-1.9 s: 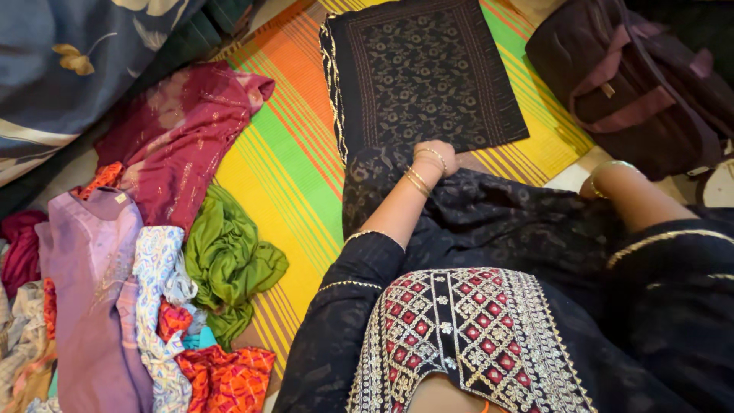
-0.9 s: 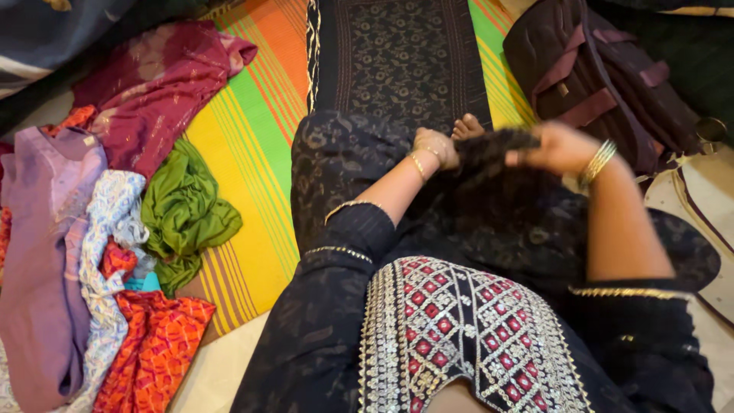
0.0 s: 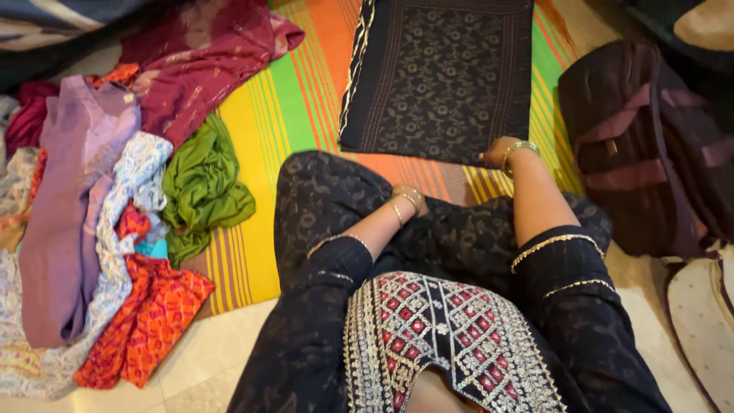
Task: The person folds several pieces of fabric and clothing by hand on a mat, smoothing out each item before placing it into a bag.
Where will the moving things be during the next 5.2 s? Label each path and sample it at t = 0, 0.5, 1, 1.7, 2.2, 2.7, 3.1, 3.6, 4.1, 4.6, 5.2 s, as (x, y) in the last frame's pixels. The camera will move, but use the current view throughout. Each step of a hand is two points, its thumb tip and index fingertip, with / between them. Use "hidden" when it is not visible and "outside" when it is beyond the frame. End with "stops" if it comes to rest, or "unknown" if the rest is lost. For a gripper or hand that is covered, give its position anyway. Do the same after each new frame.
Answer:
black patterned scarf with gold trim: (440, 76) (440, 78) (435, 81) (440, 86) (441, 79) (436, 85) (436, 76) (437, 103) (433, 120) (426, 133) (436, 135)
left hand: (423, 216)/(418, 210) (442, 205)/(450, 200) (437, 207)/(435, 206) (336, 102)/(323, 110) (350, 126)/(340, 125) (344, 111)/(337, 113) (330, 91)/(329, 80) (312, 123)/(319, 121) (300, 99)/(315, 105) (326, 77)/(333, 83) (357, 83)/(332, 72)
right hand: (479, 157)/(493, 156) (481, 142)/(490, 145) (483, 145)/(493, 147) (506, 141)/(529, 142) (507, 141)/(521, 148) (520, 121)/(541, 117) (549, 94)/(543, 96) (611, 108)/(586, 135) (608, 86)/(572, 101) (538, 78)/(525, 88) (505, 106)/(525, 97)

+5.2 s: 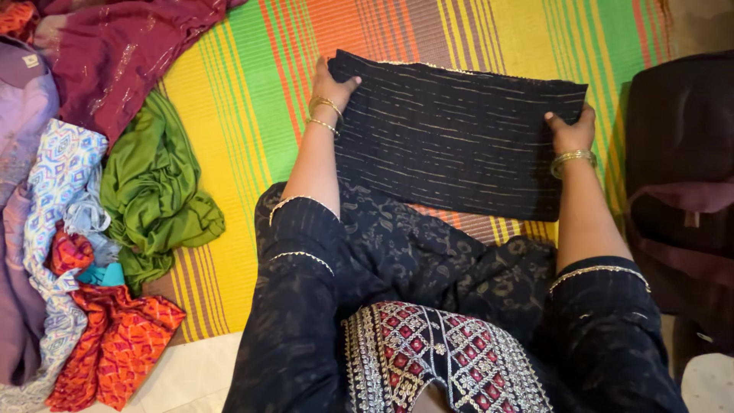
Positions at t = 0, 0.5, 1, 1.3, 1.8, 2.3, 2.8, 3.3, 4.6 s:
black patterned scarf with gold trim: (454, 140) (473, 91) (456, 113) (453, 100) (456, 96) (454, 100) (458, 109) stops
left hand: (357, 79)/(323, 58) (341, 42)/(320, 8) (326, 149)/(334, 142) (349, 124)/(345, 110) (346, 122)/(334, 115) (351, 134)/(336, 122) (358, 145)/(335, 122) (368, 134)/(342, 104) (400, 162)/(407, 140)
right hand: (549, 116)/(576, 103) (621, 88)/(654, 55) (587, 167)/(577, 161) (529, 147)/(533, 136) (546, 159)/(583, 148) (562, 162)/(580, 154) (547, 167)/(573, 154) (537, 163)/(560, 149) (438, 169)/(437, 158)

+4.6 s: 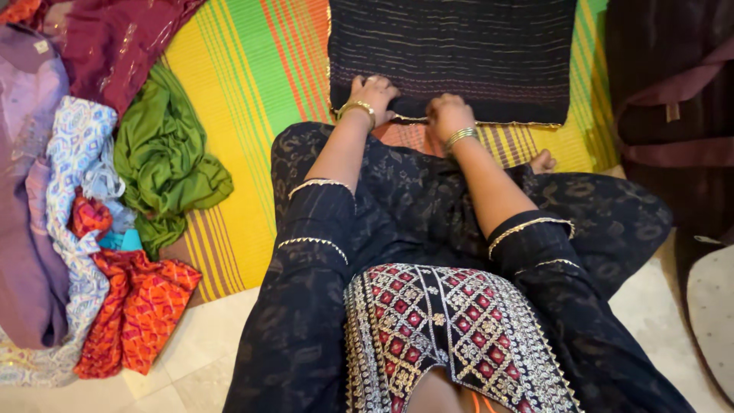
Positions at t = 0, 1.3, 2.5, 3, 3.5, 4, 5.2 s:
left hand: (392, 117)/(397, 94) (399, 90)/(397, 88) (393, 103)/(393, 101) (392, 90)/(390, 88) (392, 93)/(389, 90) (392, 111)/(399, 91) (395, 127)/(393, 122)
right hand: (430, 122)/(429, 111) (425, 107)/(430, 105) (417, 112)/(419, 110) (419, 112)/(423, 97) (420, 108)/(424, 104) (410, 125)/(415, 121) (442, 108)/(452, 112)

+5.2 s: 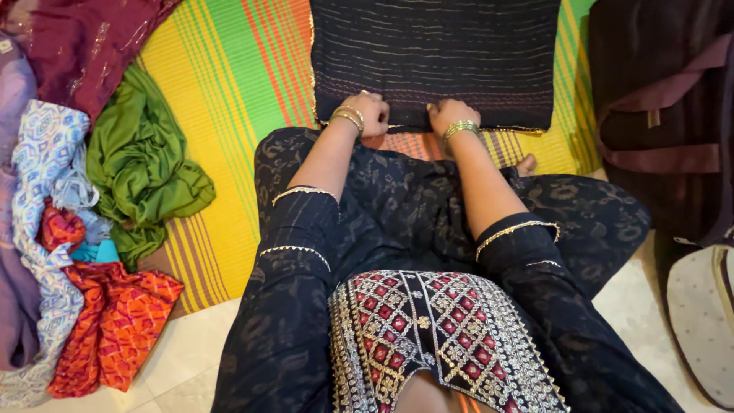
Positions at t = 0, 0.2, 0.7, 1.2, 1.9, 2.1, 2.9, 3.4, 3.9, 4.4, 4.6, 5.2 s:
left hand: (383, 127)/(381, 122) (386, 115)/(382, 113) (403, 85)/(381, 61) (409, 91)/(383, 60) (399, 91)/(383, 61) (401, 91)/(384, 64) (406, 88)/(390, 61) (410, 87)/(392, 59) (404, 82)/(387, 54) (510, 72)/(504, 41) (475, 50)/(464, 16) (366, 27)/(345, 0)
right hand: (430, 107)/(440, 111) (434, 104)/(447, 111) (409, 96)/(412, 79) (493, 72)/(525, 54) (389, 83)/(393, 52) (422, 52)/(438, 24) (540, 42)/(574, 21) (446, 80)/(469, 49) (499, 89)/(536, 65) (487, 104)/(520, 77) (489, 99)/(522, 76) (496, 100)/(527, 78)

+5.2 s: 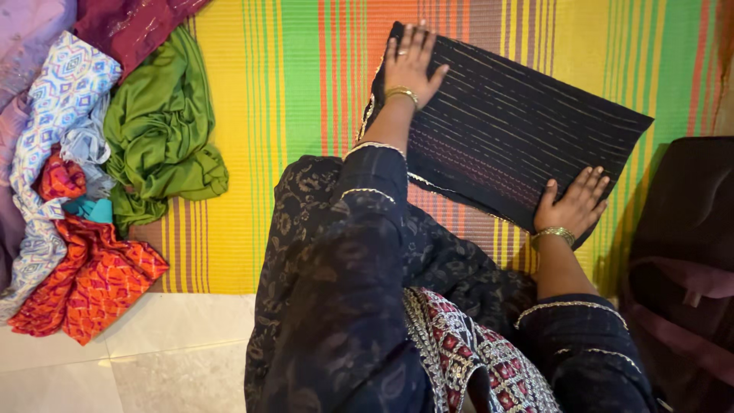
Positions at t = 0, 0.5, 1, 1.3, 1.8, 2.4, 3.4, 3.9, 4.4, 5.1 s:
black patterned scarf with gold trim: (502, 132) (502, 132) (502, 132) (502, 132) (502, 132) (516, 127) (509, 125) (481, 124) (479, 110) (466, 107)
left hand: (446, 65)/(432, 28) (387, 66)/(365, 44) (470, 137)/(474, 106) (462, 136)/(464, 99) (435, 120)/(406, 90) (398, 111)/(359, 115) (391, 113)/(367, 103) (469, 110)/(479, 112) (481, 96)/(487, 106) (497, 127)/(486, 122)
right hand: (554, 180)/(593, 168) (559, 172)/(597, 159) (463, 145)/(482, 113) (505, 136)/(541, 114) (588, 171)/(624, 173) (593, 186)/(616, 194) (597, 190)/(605, 191) (530, 157)/(553, 129) (477, 154)/(496, 122) (513, 130)/(548, 110)

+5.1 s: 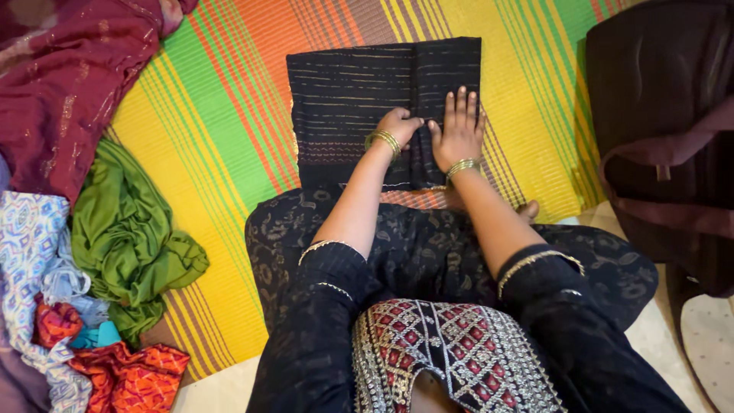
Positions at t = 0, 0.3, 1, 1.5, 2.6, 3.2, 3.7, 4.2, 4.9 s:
left hand: (422, 121)/(412, 119) (434, 88)/(425, 90) (433, 36)/(419, 21) (475, 106)/(475, 72) (412, 123)/(389, 95) (396, 152)/(381, 128) (415, 209)/(408, 196) (397, 177)/(394, 171) (444, 234)/(431, 218)
right hand: (433, 120)/(455, 91) (431, 121)/(454, 93) (436, 126)/(459, 95) (436, 126)/(456, 94) (426, 127)/(455, 92) (428, 181)/(451, 140) (474, 220)/(481, 206) (632, 143)/(651, 119) (530, 174)/(541, 157)

